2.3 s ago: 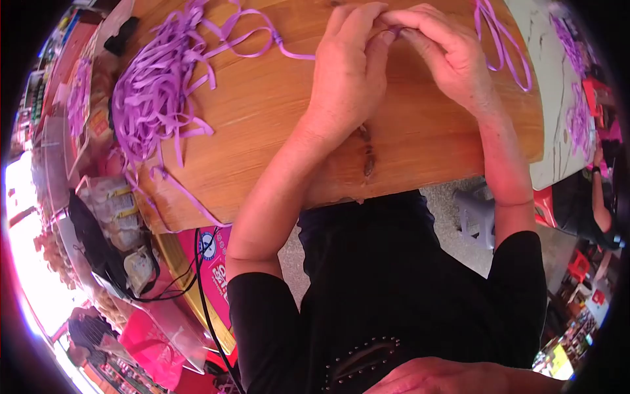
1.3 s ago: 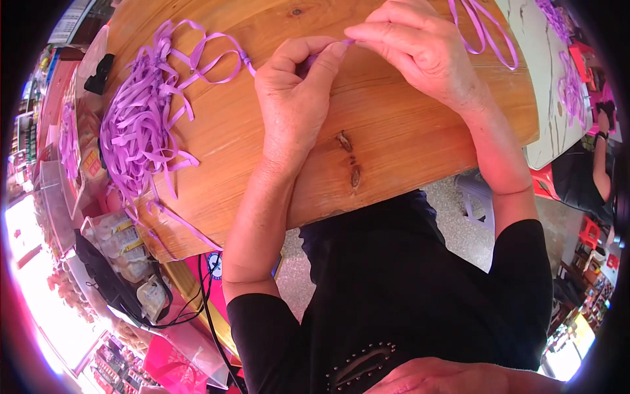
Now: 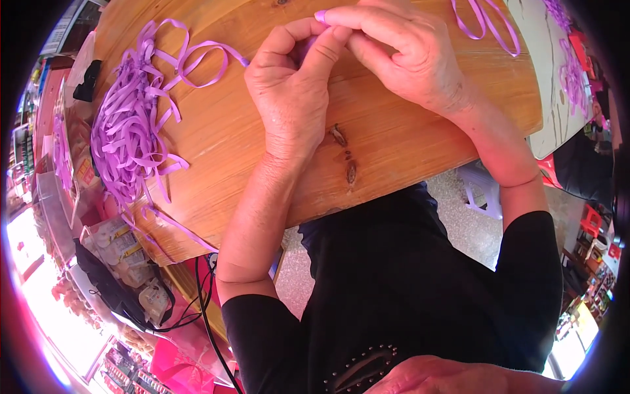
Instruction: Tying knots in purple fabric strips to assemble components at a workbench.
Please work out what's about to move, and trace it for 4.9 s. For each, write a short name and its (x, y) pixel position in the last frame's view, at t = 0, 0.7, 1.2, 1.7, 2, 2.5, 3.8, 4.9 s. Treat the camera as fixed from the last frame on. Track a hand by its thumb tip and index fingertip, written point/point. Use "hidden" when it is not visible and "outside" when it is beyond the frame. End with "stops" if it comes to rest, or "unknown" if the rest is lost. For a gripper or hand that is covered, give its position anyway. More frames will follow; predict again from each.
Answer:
purple fabric strip: (239, 58) (238, 51) (233, 52) (239, 50) (246, 49) (252, 39) (251, 40) (253, 32)
left hand: (336, 27)/(331, 24) (328, 39)/(333, 38) (329, 39)/(326, 34) (334, 38)/(331, 32) (330, 46)/(336, 34) (326, 38)/(331, 29) (334, 43)/(340, 40) (305, 53)/(307, 52)
right hand: (353, 28)/(330, 4) (360, 33)/(347, 18) (360, 28)/(363, 6) (363, 37)/(363, 29) (356, 34)/(350, 37) (375, 27)/(372, 16) (384, 49)/(374, 37) (355, 49)/(354, 37)

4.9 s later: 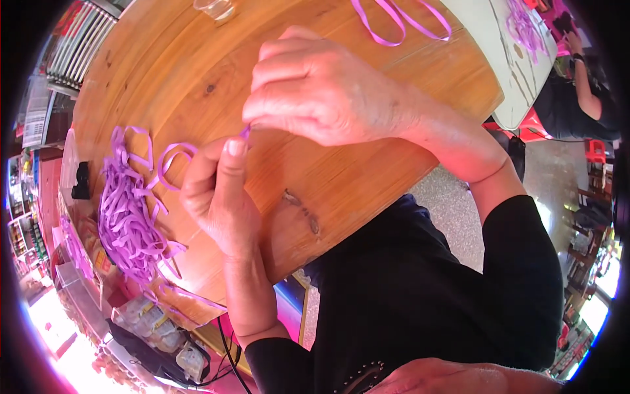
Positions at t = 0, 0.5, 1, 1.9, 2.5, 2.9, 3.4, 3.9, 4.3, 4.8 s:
purple fabric strip: (185, 148) (248, 87) (237, 133) (242, 121) (245, 127) (286, 89) (322, 56) (317, 70) (281, 73) (317, 138)
left hand: (234, 145)/(236, 142) (238, 133)/(234, 127) (220, 142)/(225, 133) (262, 130)/(242, 115) (244, 136)/(239, 134) (216, 164)/(214, 162) (188, 198)/(183, 195) (173, 219)/(170, 216) (136, 236)/(140, 222) (138, 213)/(162, 201)
right hand: (269, 128)/(263, 118) (309, 21)/outside (269, 69)/(245, 29) (256, 120)/(231, 113) (265, 104)/(252, 110) (440, 9)/outside outside (535, 5)/outside (513, 5)/outside (496, 2)/outside

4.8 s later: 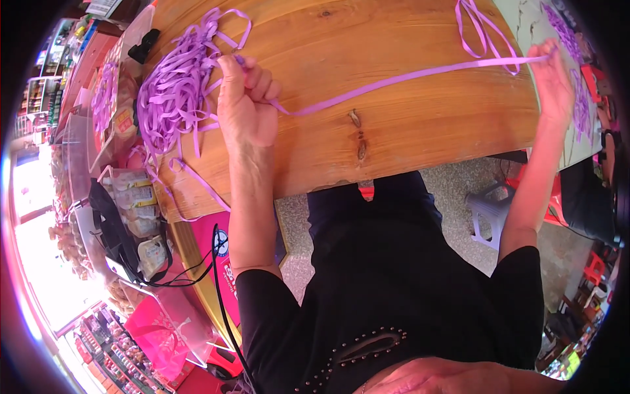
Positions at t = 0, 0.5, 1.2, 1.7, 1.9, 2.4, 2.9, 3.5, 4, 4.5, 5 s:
purple fabric strip: (404, 77) (372, 89) (365, 94) (364, 95) (366, 94) (362, 96) (358, 88) (363, 106) (364, 96) (367, 103) (367, 104)
left hand: (216, 61)/(245, 63) (306, 64)/(320, 63) (333, 74)/(337, 67) (340, 81)/(341, 74) (342, 81)/(343, 75) (343, 82)/(345, 76) (350, 90)/(349, 85) (350, 89)/(354, 86) (354, 96)/(356, 90) (357, 99)/(355, 96) (339, 83)/(355, 81)
right hand: (557, 61)/(551, 40) (372, 36)/(363, 17) (362, 73)/(356, 66) (364, 69)/(358, 54) (365, 68)/(358, 55) (364, 78)/(362, 67) (369, 86)/(367, 73) (365, 85)/(356, 68) (372, 88)/(365, 68) (365, 88)/(365, 76) (371, 78)/(365, 58)

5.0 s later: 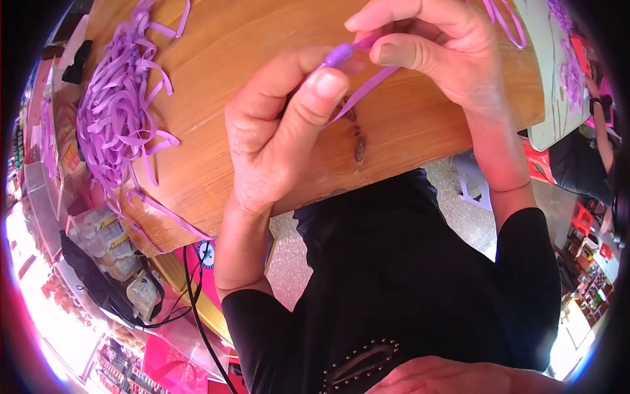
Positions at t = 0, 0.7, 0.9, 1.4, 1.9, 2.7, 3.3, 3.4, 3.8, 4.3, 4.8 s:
purple fabric strip: (366, 87) (482, 15) (520, 52) (502, 0) stops
purple fabric strip: hidden hidden hidden hidden (148, 23) (150, 25) (199, 66) (201, 64) (291, 21) (233, 30) (220, 34)
left hand: (343, 72)/(361, 63) (323, 60)/(320, 42) (338, 63)/(342, 51) (360, 71)/(362, 62) (376, 84)/(375, 73) (329, 77)/(329, 45) (310, 37)/(315, 19) (289, 33)/(292, 16) (221, 31)/(200, 4) (344, 1)/(347, 1) (333, 2)/outside

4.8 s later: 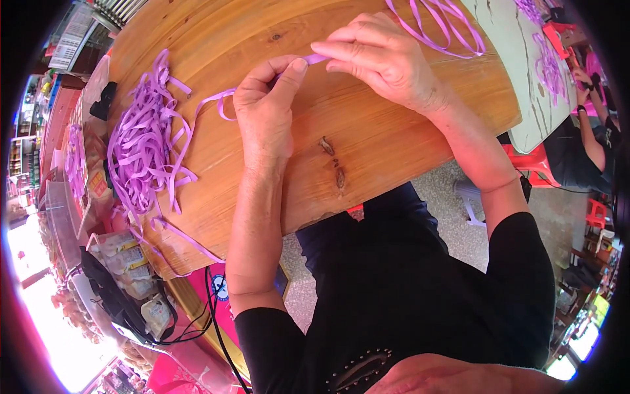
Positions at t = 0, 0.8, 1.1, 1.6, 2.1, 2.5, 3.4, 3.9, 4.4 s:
purple fabric strip: (224, 96) (235, 96) (242, 96) (248, 95) (249, 95) (242, 102) (252, 108) (249, 114) (256, 114)
left hand: (300, 64)/(301, 60) (313, 58)/(314, 51) (320, 65)/(319, 55) (319, 65)/(320, 58) (320, 74)/(319, 69) (323, 73)/(324, 69) (317, 71)/(323, 64) (328, 77)/(322, 62) (322, 71)/(327, 59)
right hand: (336, 68)/(323, 51) (337, 60)/(316, 51) (337, 63)/(320, 53) (341, 64)/(332, 53) (348, 65)/(330, 56) (345, 66)/(342, 53) (344, 61)/(338, 63) (342, 53)/(338, 64) (340, 55)/(336, 68)

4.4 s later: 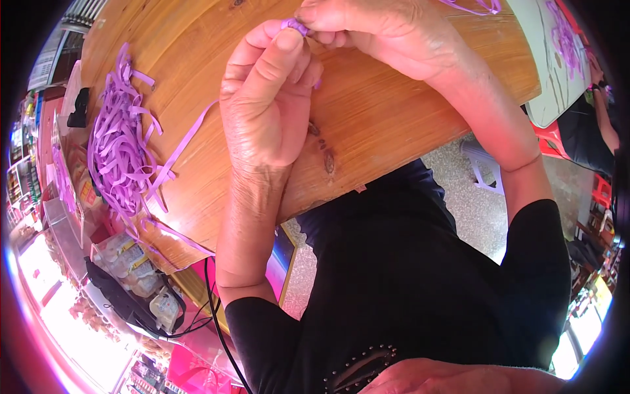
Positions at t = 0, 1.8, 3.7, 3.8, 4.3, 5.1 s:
purple fabric strip: (207, 110) (201, 124) (195, 125) (196, 126) (198, 126) (243, 74)
left hand: (285, 39)/(291, 22) (279, 39)/(303, 30) (284, 43)/(289, 38) (284, 44)/(288, 40) (268, 47)/(280, 41) (270, 55)/(265, 50)
right hand: (307, 13)/(306, 31) (316, 45)/(309, 40) (332, 41)/(326, 41) (327, 33)/(321, 33) (317, 14)/(300, 6) (332, 24)/(329, 12)

